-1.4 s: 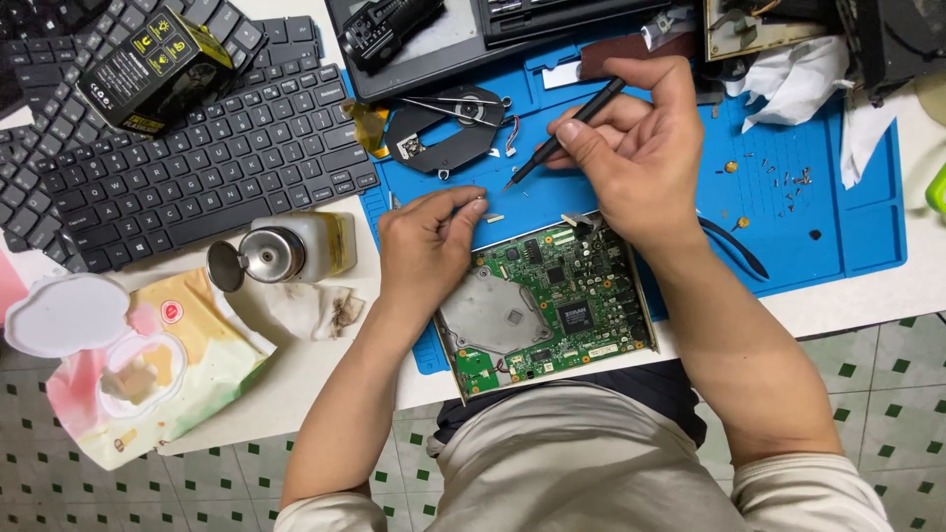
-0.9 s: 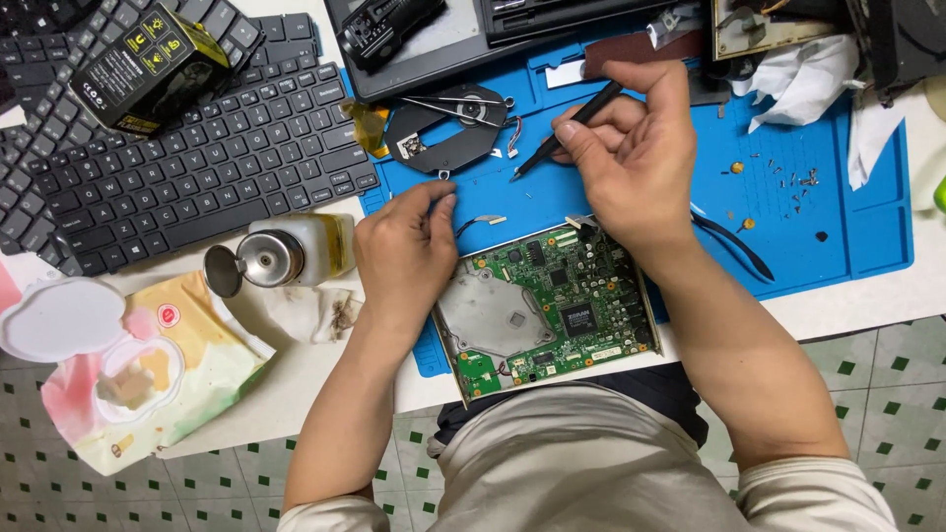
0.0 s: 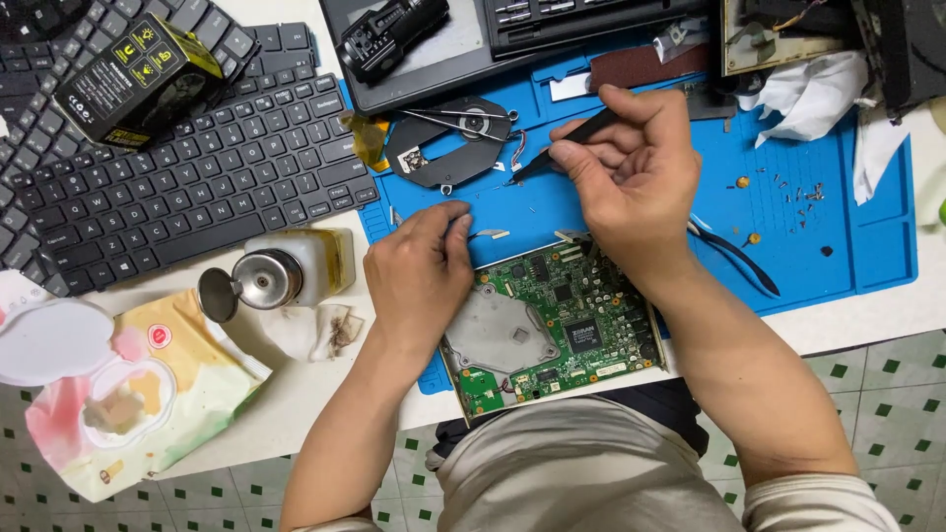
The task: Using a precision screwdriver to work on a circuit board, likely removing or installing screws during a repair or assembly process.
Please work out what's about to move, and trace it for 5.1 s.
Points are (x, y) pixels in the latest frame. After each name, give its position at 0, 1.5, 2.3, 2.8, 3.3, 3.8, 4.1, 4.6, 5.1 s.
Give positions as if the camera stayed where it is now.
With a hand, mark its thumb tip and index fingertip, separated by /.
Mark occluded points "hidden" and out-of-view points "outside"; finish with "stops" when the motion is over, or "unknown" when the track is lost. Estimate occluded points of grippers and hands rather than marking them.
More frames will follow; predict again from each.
black precision tweezers: (569, 140) (642, 249) (630, 243) stops
left hand: (462, 218)/(465, 208) (546, 365)/(566, 323) (556, 361)/(568, 321) (557, 357)/(568, 321) stops
right hand: (557, 149)/(604, 101) (649, 242)/(701, 214) (631, 237)/(683, 208) (633, 242)/(686, 216) (635, 241)/(686, 215) stops

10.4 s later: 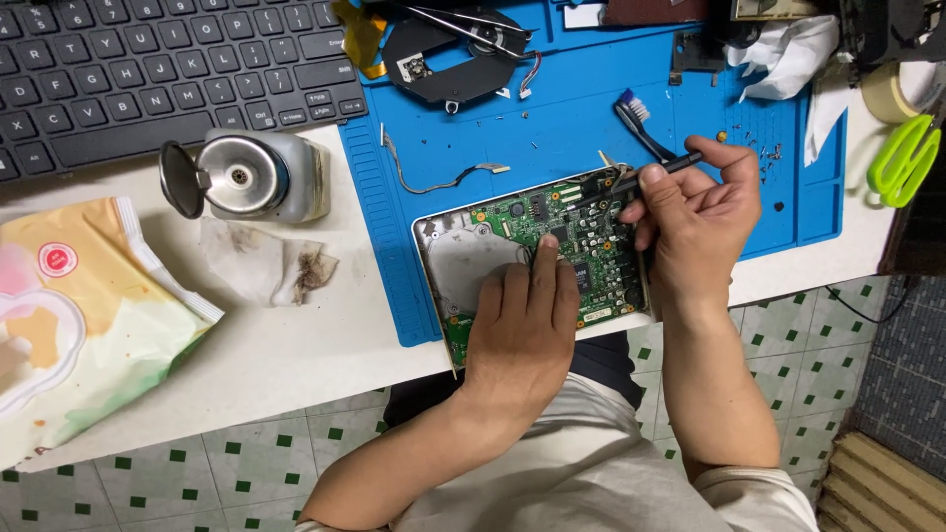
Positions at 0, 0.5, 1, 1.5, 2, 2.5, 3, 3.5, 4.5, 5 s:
black precision tweezers: (631, 182) (630, 182) (629, 181) (633, 182) (633, 186) (633, 185) (634, 186) (634, 186) (649, 185) (659, 191)
left hand: (556, 295)/(564, 264) (555, 292)/(563, 265) (551, 297)/(566, 260) (548, 300)/(569, 263) (547, 302)/(570, 262) (547, 302)/(571, 262) (547, 301)/(573, 260) (538, 272)/(568, 225) (543, 266)/(569, 213) (539, 269)/(569, 216)
right hand: (651, 164)/(691, 151) (649, 164)/(692, 151) (650, 163)/(693, 145) (656, 167)/(698, 149) (654, 174)/(704, 154) (655, 175)/(705, 152) (653, 177)/(705, 155) (652, 176)/(705, 153) (666, 179)/(722, 153) (652, 197)/(724, 163)

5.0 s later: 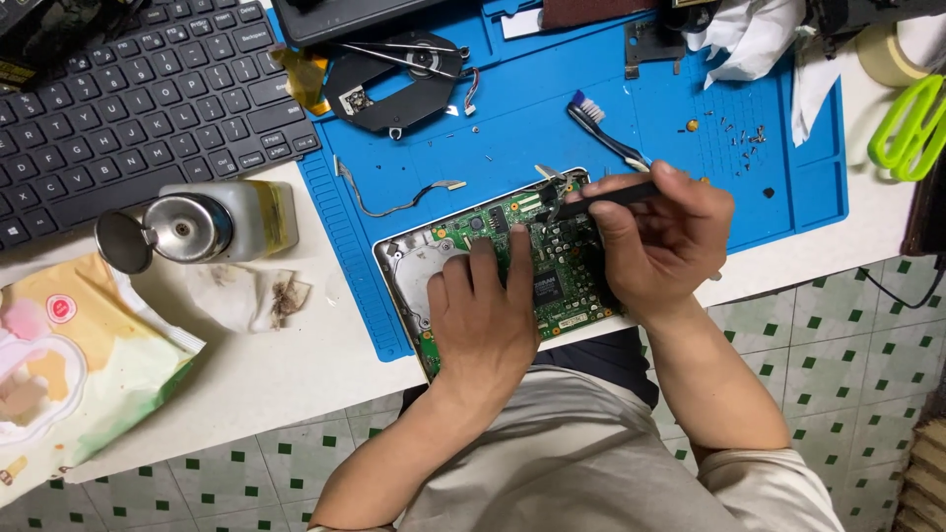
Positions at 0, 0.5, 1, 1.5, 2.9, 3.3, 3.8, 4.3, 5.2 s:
black precision tweezers: (602, 199) (596, 198) (595, 196) (597, 193) (635, 161) (609, 173) (593, 178) (594, 181) (593, 167)
left hand: (501, 282)/(522, 229) (500, 284)/(520, 231) (500, 283)/(520, 230) (502, 285)/(523, 230) (492, 188)/(499, 181) stops
right hand: (598, 205)/(661, 167) (590, 206)/(649, 161) (591, 204)/(650, 159) (595, 200)/(657, 152) (652, 174)/(771, 111) (631, 183)/(735, 152) (608, 187)/(692, 145) (603, 192)/(690, 152) (597, 178)/(686, 135)

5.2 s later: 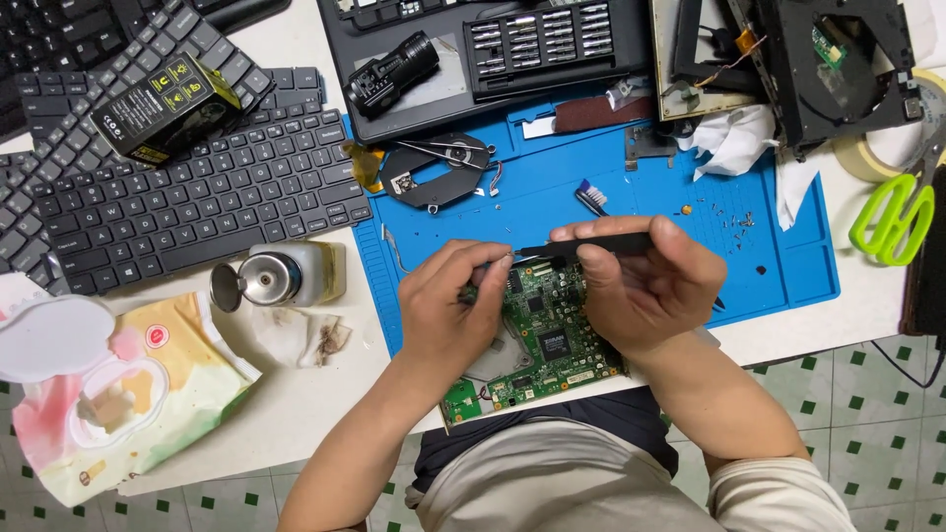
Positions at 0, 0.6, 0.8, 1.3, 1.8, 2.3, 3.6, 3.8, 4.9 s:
black precision tweezers: (588, 245) (587, 247) (585, 239) (600, 221) (590, 292) (573, 292) (558, 289) (557, 284) (551, 284)
left hand: (504, 256)/(513, 250) (504, 255)/(510, 251) (508, 256)/(514, 249) (504, 265)/(488, 230) (523, 365)/(540, 315) (526, 360)/(536, 316) stops
right hand: (593, 253)/(659, 226) (586, 253)/(656, 219) (572, 247)/(659, 203) (589, 230)/(667, 185) (592, 303)/(644, 293) (575, 298)/(611, 286) (545, 291)/(570, 276) (544, 288)/(572, 267) (540, 292)/(560, 270)

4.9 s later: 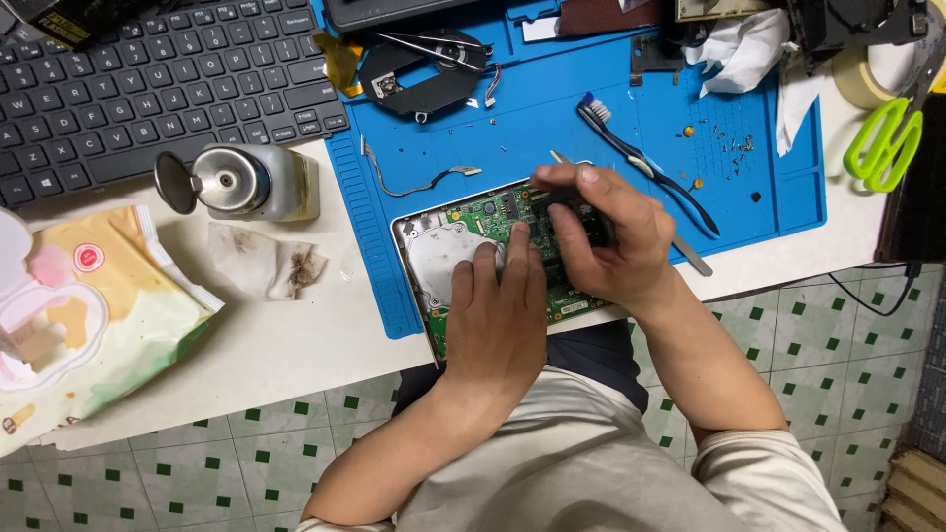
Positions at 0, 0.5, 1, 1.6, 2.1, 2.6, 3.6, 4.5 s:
black precision tweezers: (560, 192) (562, 190) (563, 185) (565, 189) (621, 164) (607, 171) (707, 209) (704, 193)
left hand: (527, 292)/(534, 246) (528, 291)/(535, 246) (525, 288)/(534, 247) (526, 291)/(534, 248) (517, 298)/(532, 248) (548, 237)/(545, 216) unknown
right hand: (545, 205)/(573, 172) (542, 199)/(577, 166) (543, 201)/(579, 155) (560, 201)/(601, 152) (628, 165)/(682, 118) (622, 164)/(658, 113) (720, 207)/(789, 192) (718, 194)/(784, 178)

